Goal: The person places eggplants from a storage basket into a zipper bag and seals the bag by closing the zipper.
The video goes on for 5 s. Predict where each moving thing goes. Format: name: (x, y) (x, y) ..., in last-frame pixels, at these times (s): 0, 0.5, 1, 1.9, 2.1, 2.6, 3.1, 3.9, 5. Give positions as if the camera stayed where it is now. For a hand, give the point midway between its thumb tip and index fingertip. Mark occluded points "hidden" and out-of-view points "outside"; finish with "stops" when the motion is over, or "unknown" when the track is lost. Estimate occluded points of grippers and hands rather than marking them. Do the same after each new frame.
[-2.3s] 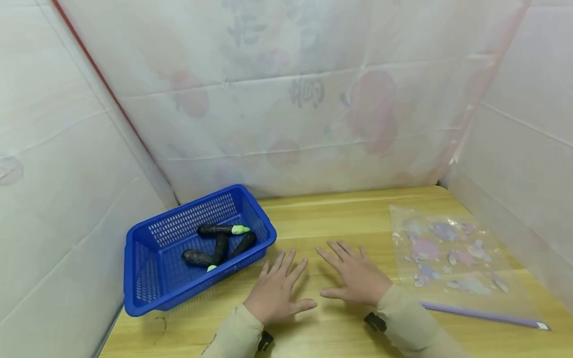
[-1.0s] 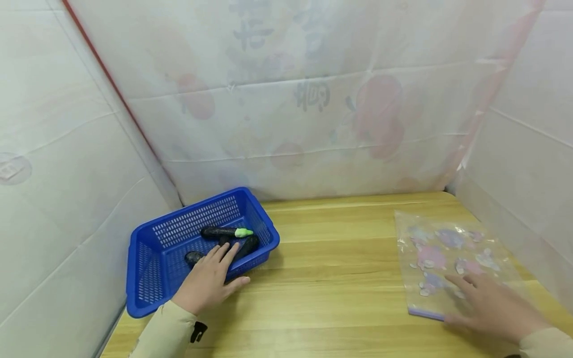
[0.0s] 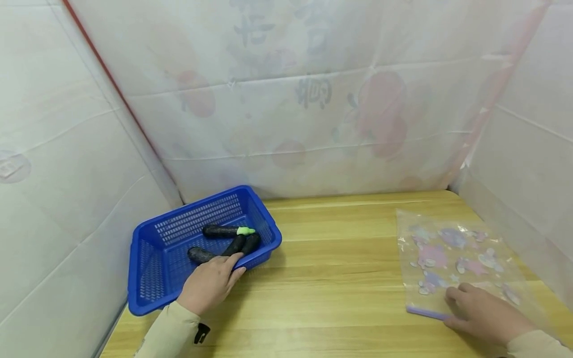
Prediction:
blue plastic basket: (204, 250) (206, 247) (207, 246) (209, 244) (209, 244) (211, 242) stops
clear patterned zipper bag: (464, 267) (434, 247) (409, 235) (381, 223) (378, 221) (371, 215) stops
dark purple eggplant: (203, 257) (207, 252) (207, 249) (206, 248) (207, 249) (218, 248) (222, 247) stops
left hand: (251, 264) (252, 263) (253, 263) (254, 261) (254, 261) (256, 260) (257, 260) (248, 250) (211, 227)
right hand: (456, 318) (429, 294) (408, 275) (383, 257) (381, 255) (364, 244) (358, 240) (360, 246) (358, 245)

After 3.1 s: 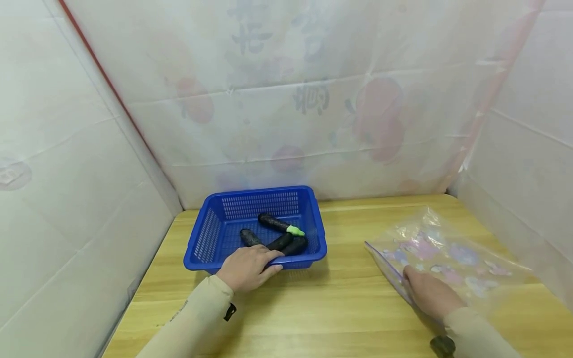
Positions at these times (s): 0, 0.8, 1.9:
left hand: (291, 263) (285, 251) (261, 217)

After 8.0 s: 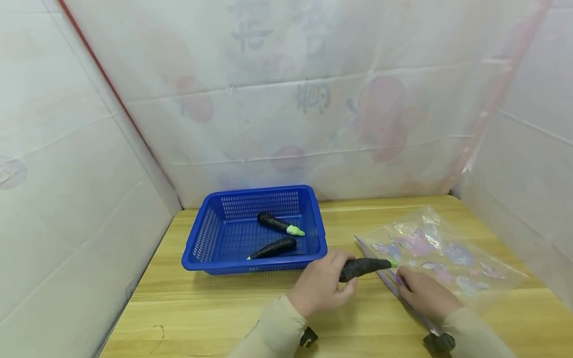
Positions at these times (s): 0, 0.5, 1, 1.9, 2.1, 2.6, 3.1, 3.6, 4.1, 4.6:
clear patterned zipper bag: (435, 265) (435, 263) (429, 261) (421, 260) (418, 258) (406, 254) (401, 255) stops
dark purple eggplant: (361, 266) (369, 277) (367, 280) (373, 283) (372, 281) (371, 280) (373, 281) (375, 281) (384, 283) (392, 284)
left hand: (365, 271) (371, 281) (372, 290) (374, 297) (376, 296) (377, 294) (378, 295) (374, 289) (389, 290) (401, 289)
right hand: (409, 288) (409, 286) (405, 281) (409, 281) (410, 282) (406, 273) stops

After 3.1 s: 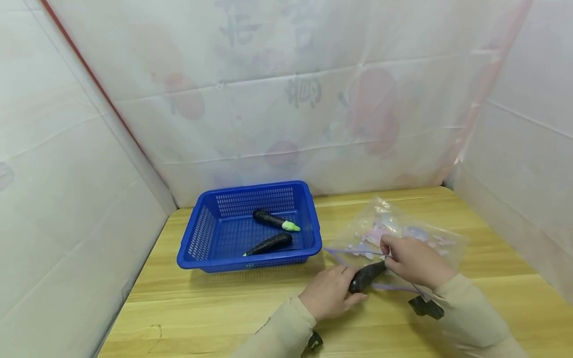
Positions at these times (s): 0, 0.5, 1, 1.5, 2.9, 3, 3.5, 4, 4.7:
clear patterned zipper bag: (395, 247) (395, 247) (395, 248) (394, 249) (386, 250) (385, 250) (379, 252) stops
dark purple eggplant: (368, 273) (371, 272) (380, 275) (389, 276) (399, 242) (396, 241) (367, 231) stops
left hand: (373, 287) (370, 281) (383, 282) (395, 280) (398, 270) (394, 267) (372, 248) stops
right hand: (398, 259) (397, 261) (397, 261) (397, 261) (395, 266) (396, 267) (398, 270) stops

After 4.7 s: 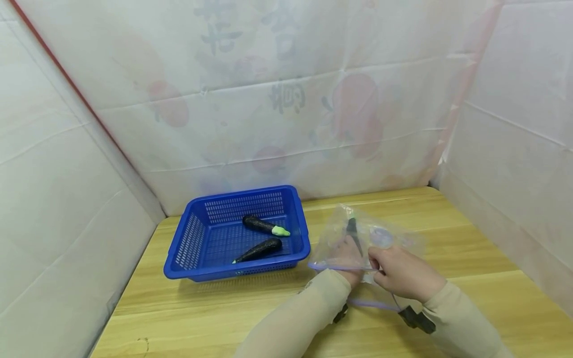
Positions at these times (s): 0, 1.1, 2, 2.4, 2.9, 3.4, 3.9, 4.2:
clear patterned zipper bag: (367, 253) (367, 252) (369, 245) (369, 238) stops
left hand: (364, 253) (375, 262) (375, 278) (372, 275) (355, 265) (325, 243) (299, 227) (294, 228)
right hand: (387, 273) (387, 269) (388, 257) (394, 248) stops

